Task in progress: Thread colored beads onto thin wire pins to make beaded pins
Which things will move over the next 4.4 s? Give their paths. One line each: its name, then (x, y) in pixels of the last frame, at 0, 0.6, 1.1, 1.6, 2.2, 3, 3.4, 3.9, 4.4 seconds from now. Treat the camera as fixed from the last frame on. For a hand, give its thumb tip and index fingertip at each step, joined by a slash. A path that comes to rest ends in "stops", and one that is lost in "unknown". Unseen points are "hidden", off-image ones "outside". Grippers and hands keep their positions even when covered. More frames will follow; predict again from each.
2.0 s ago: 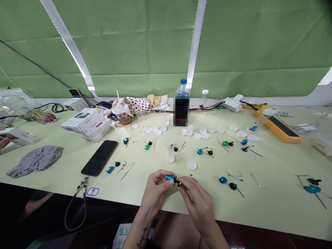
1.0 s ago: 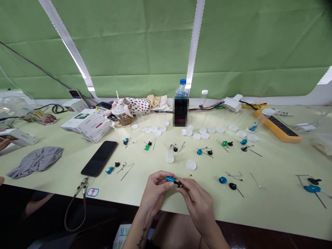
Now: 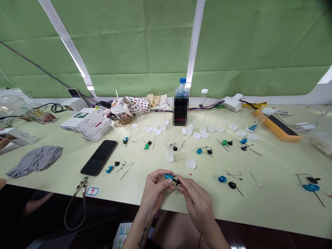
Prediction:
right hand: (184, 188)/(176, 177) (183, 188)/(175, 177) (183, 189)/(176, 177) (183, 189)/(175, 176) (181, 189)/(175, 175) (182, 190)/(176, 176) (181, 189)/(176, 176) (179, 190)/(174, 178) (182, 187)/(177, 185)

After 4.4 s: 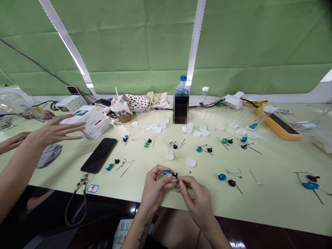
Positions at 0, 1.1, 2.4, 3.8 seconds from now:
left hand: (174, 174)/(170, 172) (174, 175)/(170, 173) (176, 182)/(172, 175) (175, 182)/(171, 176)
right hand: (182, 185)/(177, 183) (188, 181)/(183, 180) (180, 185)/(178, 173) (184, 184)/(179, 177)

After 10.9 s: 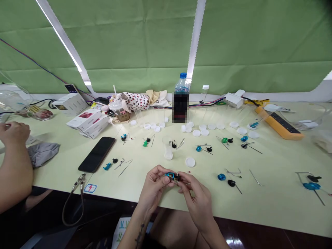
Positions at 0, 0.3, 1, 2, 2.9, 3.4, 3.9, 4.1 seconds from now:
right hand: (182, 183)/(177, 175) (181, 184)/(177, 177) (183, 185)/(178, 175) (181, 189)/(176, 186) (182, 187)/(176, 172) (182, 185)/(176, 175) (181, 189)/(175, 184) (182, 190)/(175, 184)

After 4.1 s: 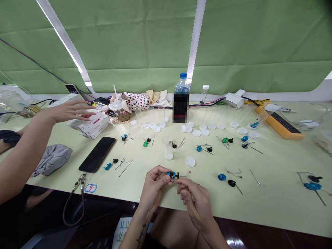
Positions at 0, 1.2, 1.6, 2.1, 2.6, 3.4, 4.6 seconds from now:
right hand: (182, 189)/(175, 184) (179, 188)/(173, 178) (179, 192)/(172, 181) (180, 189)/(174, 171) (179, 188)/(173, 173) (176, 196)/(170, 183) (179, 192)/(170, 178)

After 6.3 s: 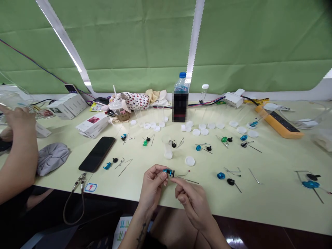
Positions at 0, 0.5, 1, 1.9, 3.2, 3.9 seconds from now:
right hand: (179, 196)/(169, 180) (179, 190)/(172, 170) (178, 189)/(171, 174) (177, 194)/(168, 178) (174, 184)/(176, 179) (179, 180)/(178, 179)

